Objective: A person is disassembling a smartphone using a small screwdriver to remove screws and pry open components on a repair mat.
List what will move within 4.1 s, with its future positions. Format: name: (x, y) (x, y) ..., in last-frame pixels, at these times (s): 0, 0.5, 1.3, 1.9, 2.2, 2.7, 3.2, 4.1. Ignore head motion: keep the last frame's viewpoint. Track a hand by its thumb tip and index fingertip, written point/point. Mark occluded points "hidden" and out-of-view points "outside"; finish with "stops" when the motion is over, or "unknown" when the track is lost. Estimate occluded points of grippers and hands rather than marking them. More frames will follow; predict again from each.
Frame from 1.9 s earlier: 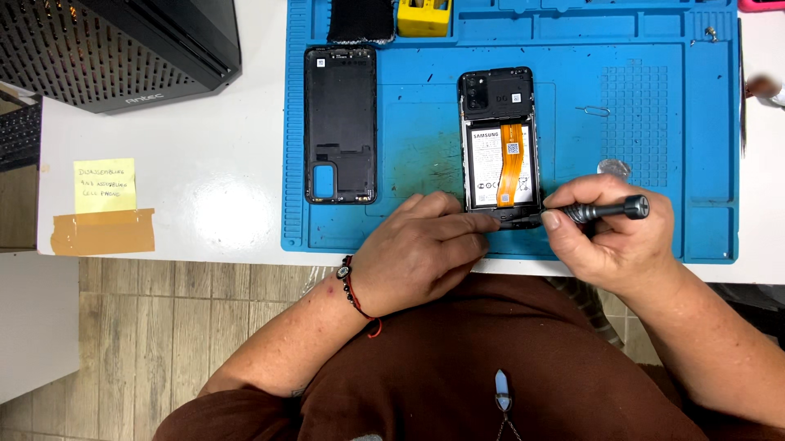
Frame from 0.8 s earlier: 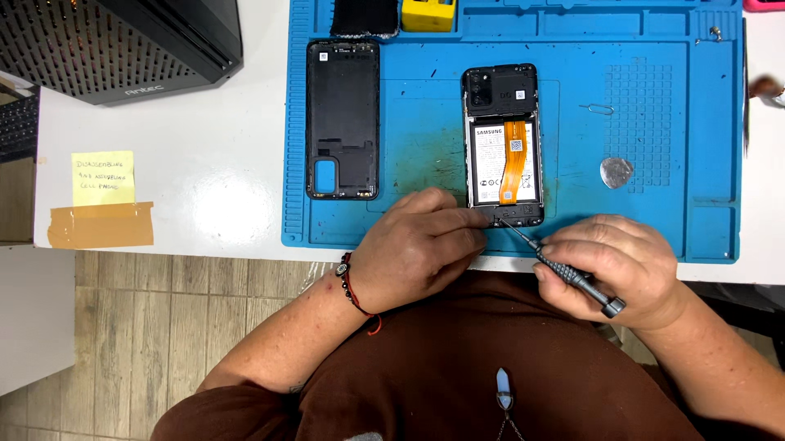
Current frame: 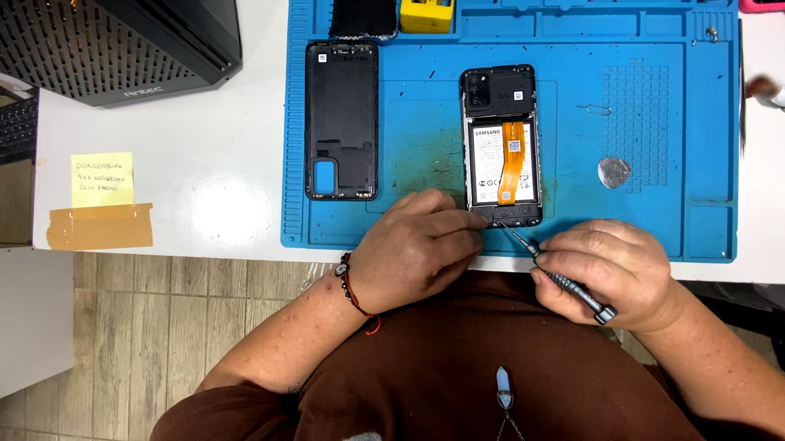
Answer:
small dark metal precision screwdriver: (564, 282) (564, 282) (566, 283) (572, 262) (573, 256) (568, 258) (576, 258) (580, 252)
left hand: (477, 250)/(480, 243) (482, 253)/(480, 250) (479, 248)/(484, 251) (476, 250)/(477, 252) (479, 238)/(482, 229) (480, 227)/(489, 218) (481, 230)/(489, 219) (464, 207)/(467, 205)
right hand: (529, 270)/(543, 261) (529, 268)/(542, 263) (529, 267)/(543, 262) (533, 252)/(544, 244) (539, 248)/(549, 239) (530, 254)/(543, 241) (540, 255)/(549, 239) (545, 250)/(555, 234)

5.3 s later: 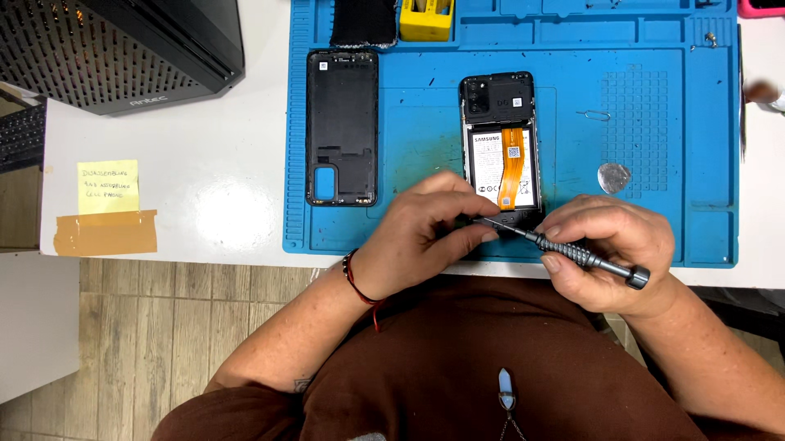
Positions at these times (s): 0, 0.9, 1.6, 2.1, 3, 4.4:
small dark metal precision screwdriver: (577, 255) (581, 257) (598, 232) (583, 233) (542, 223) (550, 214)
left hand: (492, 234)/(500, 212) (489, 232)/(496, 223) (483, 238)/(491, 224) (478, 246)/(488, 230) (474, 223)/(491, 208) (546, 231)/(567, 205)
right hand: (544, 255)/(558, 235) (544, 257)/(555, 239) (566, 233)/(565, 220) (543, 233)/(547, 224) (501, 250)/(509, 217) (519, 226)/(541, 218)

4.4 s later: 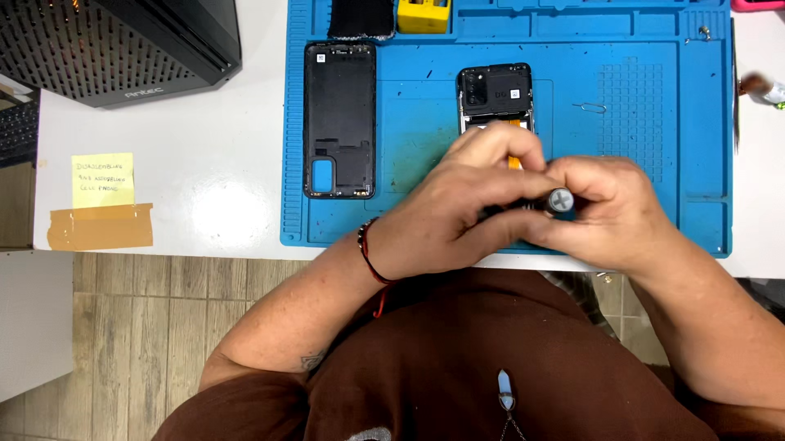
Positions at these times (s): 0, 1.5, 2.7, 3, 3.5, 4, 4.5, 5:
small dark metal precision screwdriver: (547, 205) (507, 198) (619, 209) (609, 212) (599, 213) (588, 218) (560, 214) (555, 202)
left hand: (544, 219)/(564, 193) (424, 196)/(429, 186) (487, 226)/(495, 209) (488, 237)/(503, 223) (487, 237)/(503, 221) (486, 237)/(504, 221) (477, 231)/(504, 213) (568, 223)/(570, 198)
right hand: (516, 218)/(538, 210) (483, 206)/(493, 182) (590, 216)/(587, 196) (576, 218)/(572, 200) (559, 219)/(564, 201) (552, 219)/(560, 207) (516, 231)/(541, 205) (523, 231)/(557, 210)

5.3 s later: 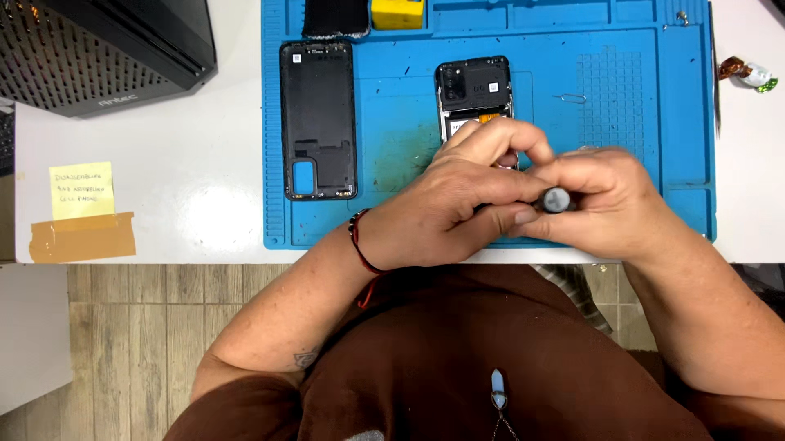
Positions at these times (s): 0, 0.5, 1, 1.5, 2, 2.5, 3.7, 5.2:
small dark metal precision screwdriver: (548, 201) (531, 200) (531, 193) (603, 181) (583, 197) (574, 203) (546, 16) outside
left hand: (528, 203)/(542, 216) (534, 212)/(564, 213) (531, 203)/(552, 205) (466, 210)/(501, 196) (476, 236)/(489, 220) (472, 241)/(481, 222) (458, 52)/(493, 13) (278, 134)/(281, 174)
right hand: (509, 225)/(519, 204) (520, 222)/(507, 198) (509, 222)/(506, 185) (561, 200)/(596, 169) (542, 212)/(565, 187) (528, 217)/(557, 194) (505, 30)/(532, 9) outside

